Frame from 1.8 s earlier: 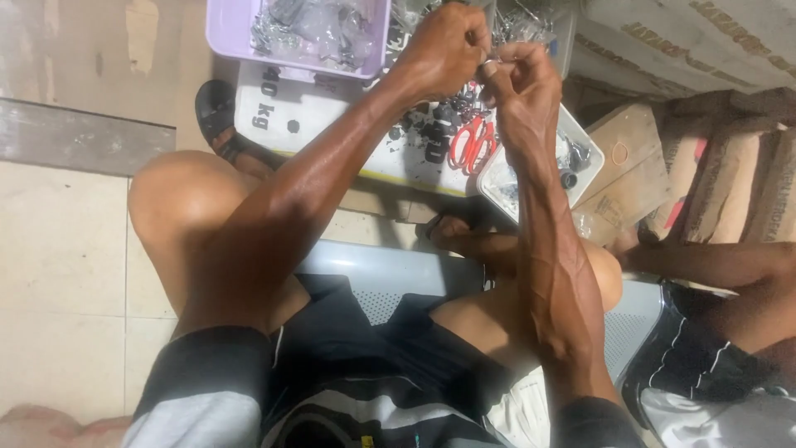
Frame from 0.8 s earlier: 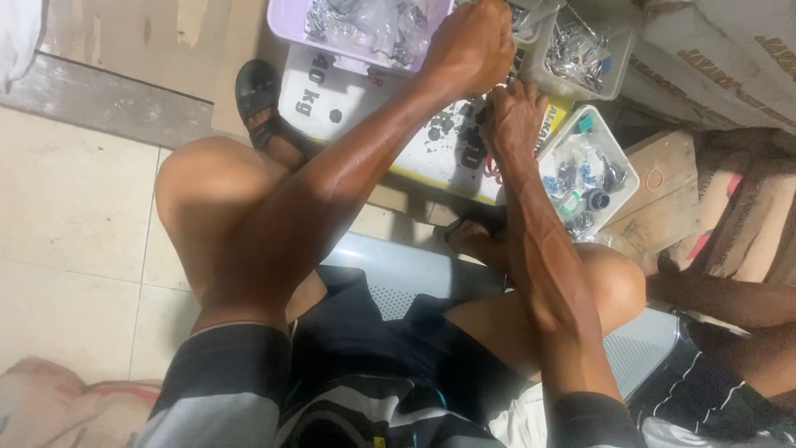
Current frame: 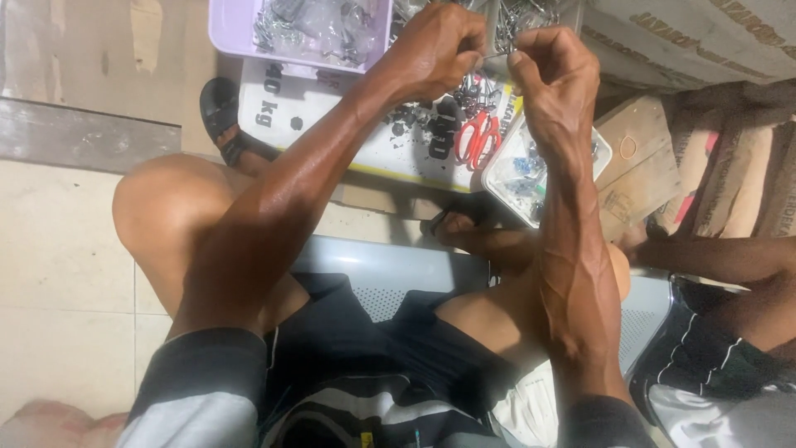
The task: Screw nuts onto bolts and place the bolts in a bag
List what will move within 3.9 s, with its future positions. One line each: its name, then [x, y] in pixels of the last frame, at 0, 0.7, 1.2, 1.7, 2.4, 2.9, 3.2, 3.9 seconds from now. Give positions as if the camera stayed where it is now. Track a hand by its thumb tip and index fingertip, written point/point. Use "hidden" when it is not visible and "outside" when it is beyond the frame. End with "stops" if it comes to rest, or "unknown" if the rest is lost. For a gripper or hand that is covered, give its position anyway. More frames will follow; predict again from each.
silver bolt with round head: [510, 52] [491, 45] [472, 56] hidden hidden hidden hidden hidden
silver bolt with round head: hidden hidden hidden hidden [464, 49] [527, 55] [517, 49] [489, 52]
left hand: [475, 57]/[474, 66] [486, 31]/[481, 31] [447, 24]/[450, 18] [462, 10]/[464, 4] outside/[443, 15] [487, 44]/[477, 45] [480, 48]/[481, 59] [471, 38]/[457, 40]
right hand: [518, 55]/[519, 45] [503, 49]/[500, 41] [475, 61]/[480, 56] [408, 79]/[405, 89] [468, 56]/[468, 54] [536, 61]/[538, 50] [534, 43]/[527, 39] [487, 49]/[495, 51]

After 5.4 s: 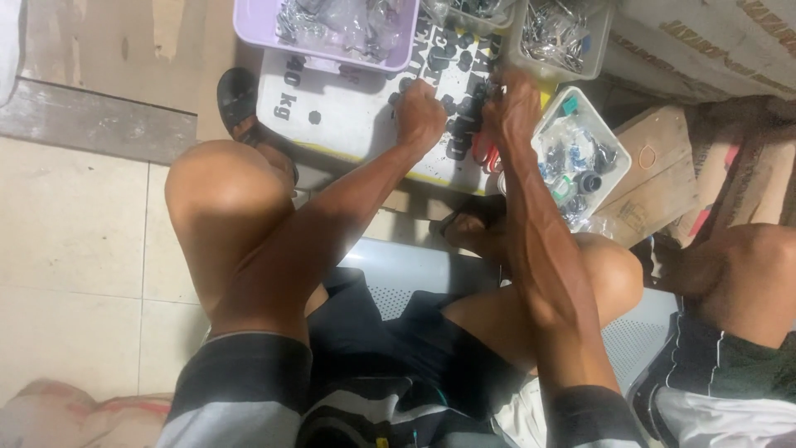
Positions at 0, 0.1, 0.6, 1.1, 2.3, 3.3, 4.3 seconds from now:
silver bolt with round head: hidden hidden [488, 73] [545, 58] [489, 59] [482, 85] hidden
left hand: [419, 112]/[435, 106] [422, 110]/[435, 102] [462, 80]/[465, 86] [528, 51]/[529, 61] [477, 51]/[480, 57] [448, 92]/[449, 86] [448, 107]/[451, 102]
right hand: [507, 90]/[502, 82] [492, 91]/[486, 91] [494, 72]/[490, 79] [563, 57]/[562, 56] [490, 68]/[494, 57] [477, 90]/[481, 78] [497, 110]/[497, 99]

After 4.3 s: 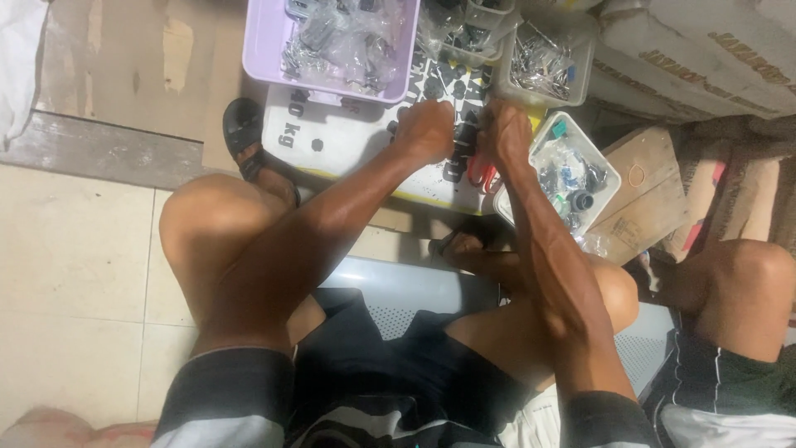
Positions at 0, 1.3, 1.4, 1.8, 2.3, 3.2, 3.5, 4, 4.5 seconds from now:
silver bolt with round head: hidden [498, 86] [501, 79] [511, 86] [483, 99] hidden hidden hidden hidden
silver bolt with round head: hidden hidden hidden hidden hidden hidden hidden [475, 92] [484, 74]
left hand: [437, 137]/[440, 132] [484, 88]/[480, 100] [486, 80]/[486, 93] [497, 72]/[491, 75] [451, 94]/[451, 95] [432, 152]/[428, 154] [433, 155]/[431, 152] [453, 115]/[446, 103] [463, 91]/[470, 102]
right hand: [486, 136]/[485, 126] [505, 90]/[501, 93] [506, 82]/[503, 87] [506, 85]/[513, 83] [483, 100]/[493, 100] [453, 113]/[454, 77] [461, 104]/[459, 89] [478, 98]/[476, 89] [485, 81]/[484, 78]

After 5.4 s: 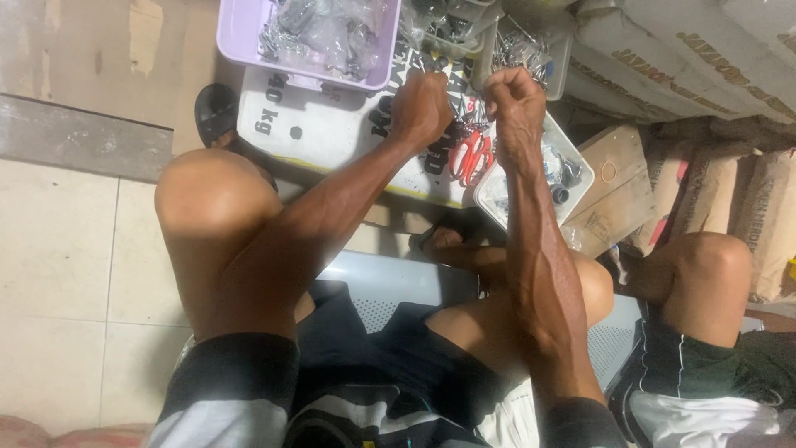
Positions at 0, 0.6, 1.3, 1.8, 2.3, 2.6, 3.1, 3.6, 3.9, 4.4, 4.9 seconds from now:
silver bolt with round head: hidden hidden [486, 88] [469, 91] [464, 101] [470, 98] [478, 98] hidden hidden hidden hidden
silver bolt with round head: hidden hidden hidden hidden hidden hidden hidden hidden hidden [505, 102] [480, 95]
left hand: [439, 86]/[442, 108] [413, 122]/[419, 128] [464, 90]/[466, 94] [454, 98]/[457, 105] [446, 96]/[448, 107] [414, 116]/[422, 116] [417, 115]/[428, 119] [475, 79]/[476, 89] [463, 101]/[460, 120] [481, 102]/[481, 112] [470, 94]/[468, 105]
right hand: [495, 85]/[492, 87] [484, 103]/[471, 114] [495, 90]/[494, 85] [480, 95]/[474, 100] [471, 105]/[471, 105] [470, 101]/[469, 96] [489, 109]/[474, 97] [480, 89]/[463, 100] [468, 111]/[469, 114] [515, 97]/[513, 100] [487, 99]/[481, 103]

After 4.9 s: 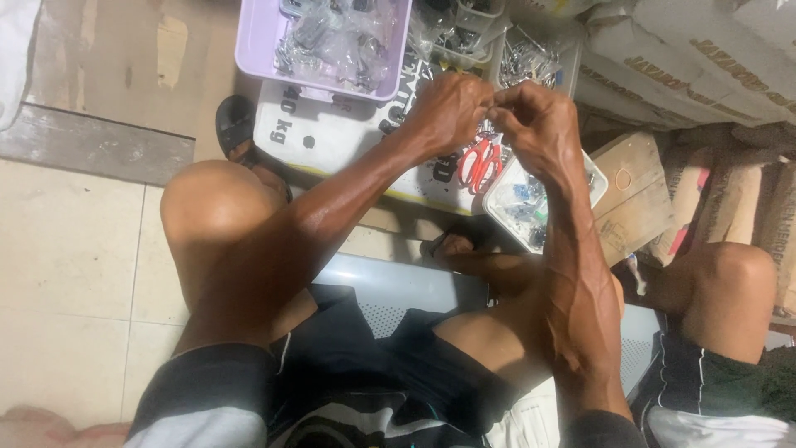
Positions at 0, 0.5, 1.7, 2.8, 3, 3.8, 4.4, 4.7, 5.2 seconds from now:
silver bolt with round head: hidden hidden hidden [474, 106] [466, 110] [463, 125] [450, 120] hidden hidden
left hand: [483, 104]/[481, 114] [476, 94]/[477, 105] [423, 146]/[427, 147] [457, 106]/[453, 116] [454, 107]/[449, 119] [439, 128]/[438, 127] [421, 133]/[425, 137] [411, 140]/[425, 140] [456, 112]/[460, 110]
right hand: [499, 109]/[493, 113] [491, 105]/[493, 105] [471, 155]/[467, 145] [481, 105]/[479, 103] [471, 113]/[469, 111] [458, 129]/[459, 130] [448, 112]/[442, 112] [486, 113]/[477, 122] [494, 116]/[488, 115]

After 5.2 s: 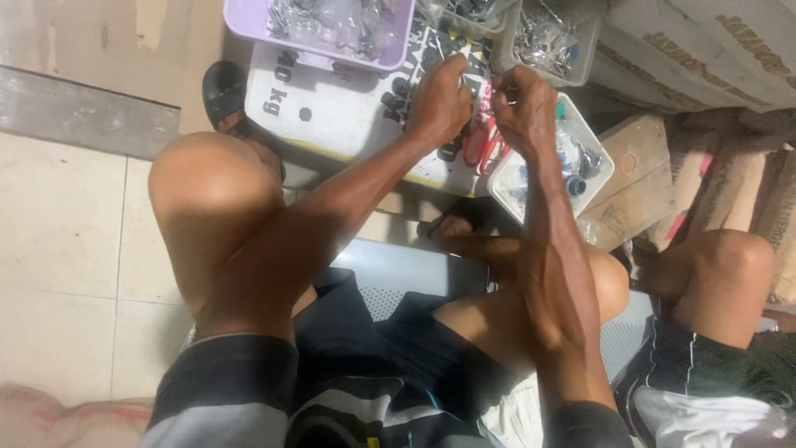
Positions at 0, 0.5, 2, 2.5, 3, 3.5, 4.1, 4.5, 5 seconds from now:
silver bolt with round head: [504, 95] [524, 66] [503, 68] [490, 69] [456, 89] hidden hidden hidden hidden
silver bolt with round head: hidden hidden hidden hidden hidden hidden hidden [550, 79] [526, 77]
left hand: [465, 88]/[470, 86] [499, 64]/[505, 78] [487, 66]/[485, 78] [478, 56]/[477, 67] [413, 114]/[419, 109] [420, 108]/[425, 115] [432, 109]/[441, 119] [504, 74]/[514, 84] [502, 68]/[519, 76]
right hand: [505, 93]/[500, 92] [541, 81]/[530, 75] [520, 64]/[510, 67] [497, 75]/[496, 76] [464, 88]/[450, 88] [507, 104]/[506, 100] [509, 101]/[506, 95] [561, 66]/[557, 73] [537, 93]/[536, 86]

